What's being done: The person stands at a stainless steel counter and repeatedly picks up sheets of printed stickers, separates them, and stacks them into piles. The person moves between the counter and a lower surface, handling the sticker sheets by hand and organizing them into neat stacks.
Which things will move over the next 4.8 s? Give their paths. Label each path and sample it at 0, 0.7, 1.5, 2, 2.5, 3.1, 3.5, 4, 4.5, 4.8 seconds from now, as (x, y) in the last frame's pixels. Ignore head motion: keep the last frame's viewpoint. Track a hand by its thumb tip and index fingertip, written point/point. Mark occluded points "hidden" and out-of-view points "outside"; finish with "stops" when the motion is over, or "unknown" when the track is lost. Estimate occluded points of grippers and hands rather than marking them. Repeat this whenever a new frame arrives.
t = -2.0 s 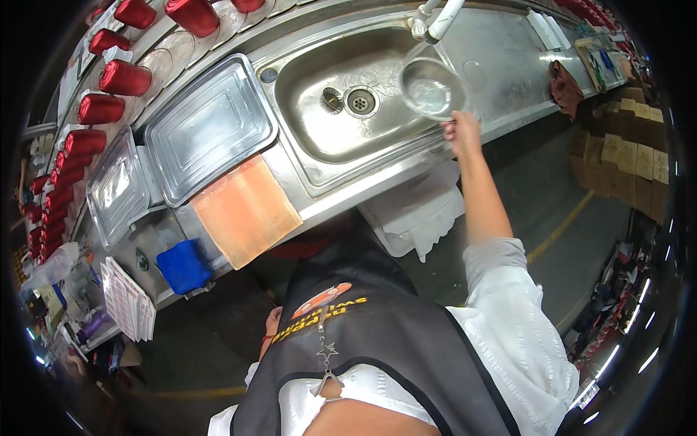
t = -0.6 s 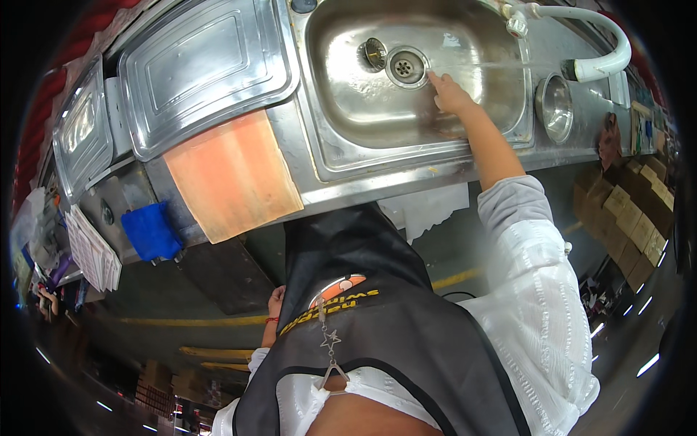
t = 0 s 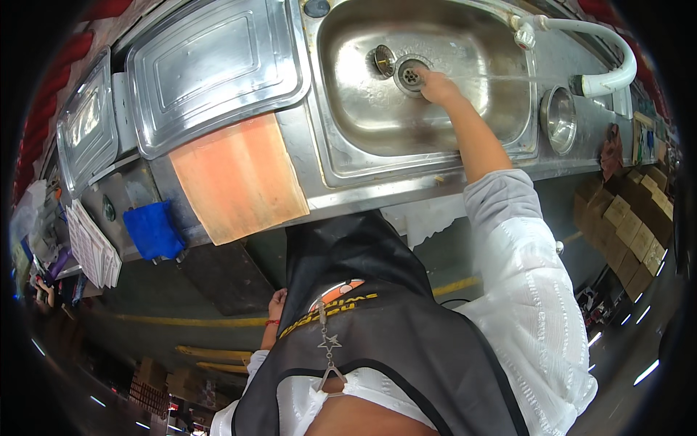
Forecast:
round metal drain stopper: (383, 61) (368, 69) (415, 106) (405, 78) (402, 73) (412, 74) (418, 72) stops
left hand: (284, 292)/(286, 288) (284, 290)/(286, 286) (287, 287)/(289, 284) (297, 294)/(297, 290) (300, 295)/(302, 292) (301, 295)/(302, 293) (303, 295)/(305, 292) (301, 294)/(303, 292) (282, 278)/(281, 274) (266, 266)/(265, 260)
right hand: (429, 86)/(418, 61) (378, 69)/(381, 64) (431, 99)/(433, 98) (426, 71)/(431, 72) (425, 70)/(429, 67) (431, 71)/(433, 71) (434, 69)/(437, 67) (424, 87)/(425, 82) (402, 79)/(399, 76) (313, 71)/(337, 67)

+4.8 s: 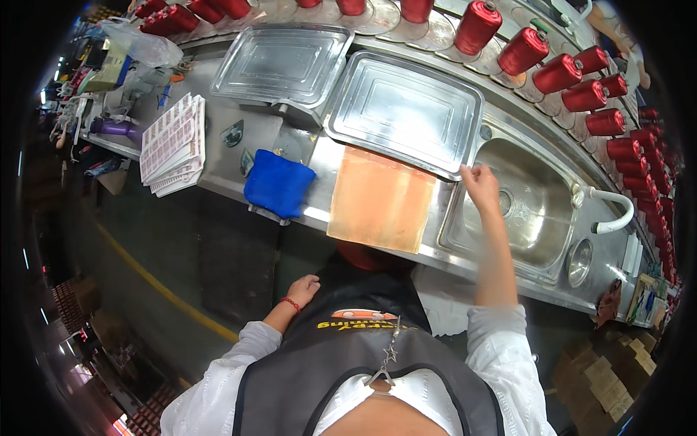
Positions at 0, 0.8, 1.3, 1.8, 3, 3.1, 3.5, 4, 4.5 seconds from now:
rectangular steel tray: (405, 112) (421, 101) (436, 123) (408, 122) stops
rectangular steel tray: (283, 65) (283, 65) (283, 65) (283, 65) (250, 56) (245, 56) (282, 77) (232, 68) (232, 68)
left hand: (318, 284)/(317, 279) (308, 278)/(308, 273) (313, 264)/(312, 256) (303, 267)/(304, 259) (266, 255)/(267, 252) (264, 254)/(265, 251) (176, 203)/(190, 204) (170, 185)/(175, 186) (158, 192)/(163, 192)
right hand: (463, 168)/(473, 175) (504, 125)/(510, 116) (498, 175)/(506, 165) (358, 80)/(365, 78) (293, 15)/(305, 2) (289, 15)/(299, 0) (354, 73)/(362, 62) (307, 66)/(317, 62) (414, 109)/(402, 89)

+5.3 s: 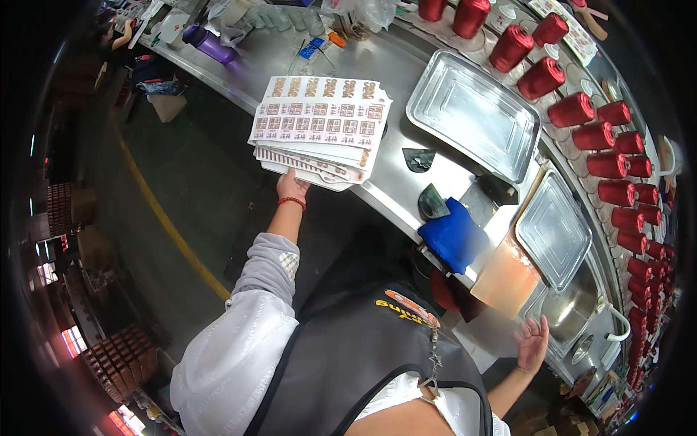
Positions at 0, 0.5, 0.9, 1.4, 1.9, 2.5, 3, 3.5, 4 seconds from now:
narrow sticker sheets with square labels: (317, 124) (317, 124) (317, 124) (317, 124) (317, 124) (317, 124) (331, 121) (326, 119) (320, 114)
large gold-patterned sticker sheet: (322, 89) (322, 89) (322, 89) (322, 89) (322, 89) (322, 89) (340, 84) (336, 82) (347, 80)
left hand: (291, 165)/(293, 164) (242, 138)/(247, 143) (116, 213)/(130, 165) (172, 238)/(185, 211) (121, 108)/(123, 91) (322, 118)/(324, 91) (321, 114)/(319, 94) (321, 101)/(321, 100) (321, 76)/(313, 82)
right hand: (531, 325)/(529, 314) (520, 285)/(524, 274) (516, 275)/(524, 259) (535, 264)/(540, 249) (472, 216)/(473, 202) (464, 261)/(470, 251) (466, 266)/(472, 255) (467, 273)/(473, 263) (463, 278)/(471, 268)

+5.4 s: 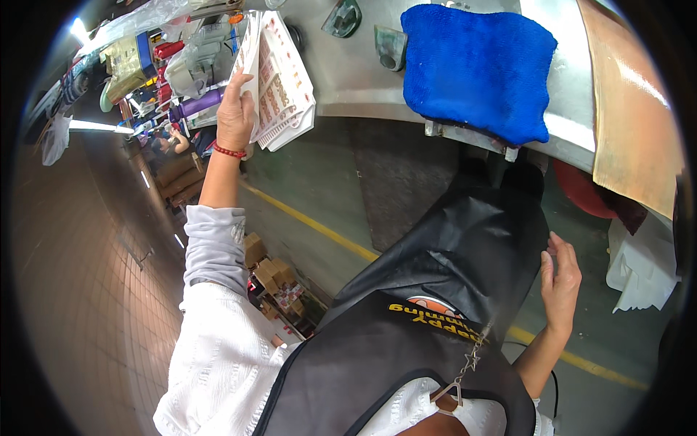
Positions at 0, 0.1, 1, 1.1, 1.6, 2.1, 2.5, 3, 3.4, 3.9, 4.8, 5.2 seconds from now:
narrow sticker sheets with square labels: (244, 74) (244, 74) (237, 98) (236, 98) (242, 102) (244, 100) (255, 97) (256, 96) (255, 95) (247, 103) (262, 104) (221, 124)
large gold-patterned sticker sheet: hidden hidden (249, 46) (247, 51) (247, 57) (236, 77) stops
stack of sticker sheets: (274, 82) (276, 81) (272, 82) (273, 84) (287, 86) (303, 87) stops
left hand: (247, 94)/(250, 76) (241, 94)/(244, 76) (308, 89)/(282, 67) (299, 91)/(273, 74) (301, 87)/(277, 70) (291, 99)/(283, 94) (293, 113)/(309, 105) (285, 108)/(306, 102) (284, 108)/(309, 101) (276, 114)/(293, 104) (288, 99)/(290, 93) (234, 130)/(233, 116)
right hand: (549, 255)/(555, 235) (543, 254)/(549, 234) (603, 292)/(611, 278) (605, 297)/(613, 281) (672, 287)/(675, 244) (598, 328)/(611, 192) unknown

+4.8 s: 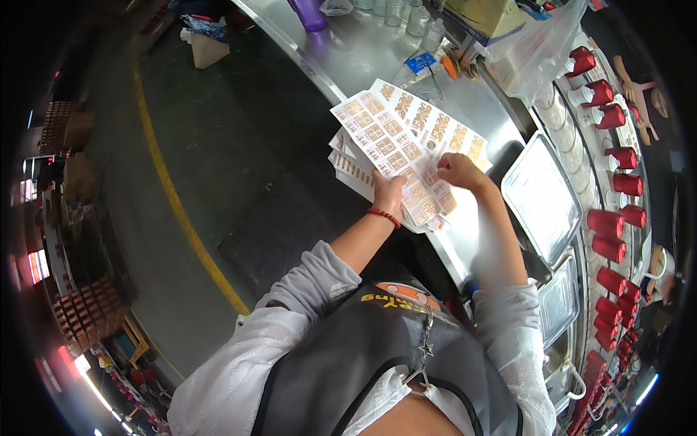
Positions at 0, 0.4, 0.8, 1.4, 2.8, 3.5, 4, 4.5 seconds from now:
narrow sticker sheets with square labels: (392, 156) (324, 87) (325, 66) (341, 70) stops
large gold-patterned sticker sheet: (429, 128) (429, 128) (429, 128) (419, 139) (453, 129) (431, 155) (457, 229) (495, 275)
left hand: (404, 179)/(397, 163) (312, 98)/(318, 77) (306, 70)/(308, 63) (350, 140)/(346, 126) (401, 138)/(394, 140) (367, 147)/(363, 131) (405, 199)/(417, 188) (469, 257)/(474, 250)
right hand: (439, 174)/(440, 169) (473, 204)/(474, 198) (479, 243)/(480, 234) (467, 211)/(465, 208) (466, 197)/(458, 191) (451, 202)/(448, 186) (512, 287)/(503, 268) (469, 311)/(469, 301)

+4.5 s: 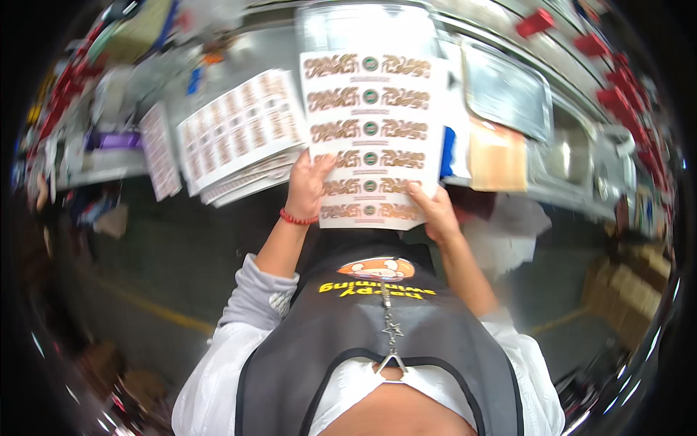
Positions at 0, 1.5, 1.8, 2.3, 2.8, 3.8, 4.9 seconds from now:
large gold-patterned sticker sheet: (371, 140) (451, 188) (402, 170) (381, 176) (406, 176) (360, 150) (415, 159)
left hand: (333, 155)/(337, 144) (432, 207)/(432, 189) (371, 197)/(368, 175) (349, 192)/(353, 171) (373, 181)/(380, 163) (308, 176)/(310, 159) (234, 168)/(229, 141)
right hand: (411, 187)/(406, 178) (487, 219)/(479, 205) (441, 193)/(433, 177) (418, 191)/(412, 176) (441, 197)/(436, 183) (395, 158)/(391, 143) (448, 177)/(442, 162)

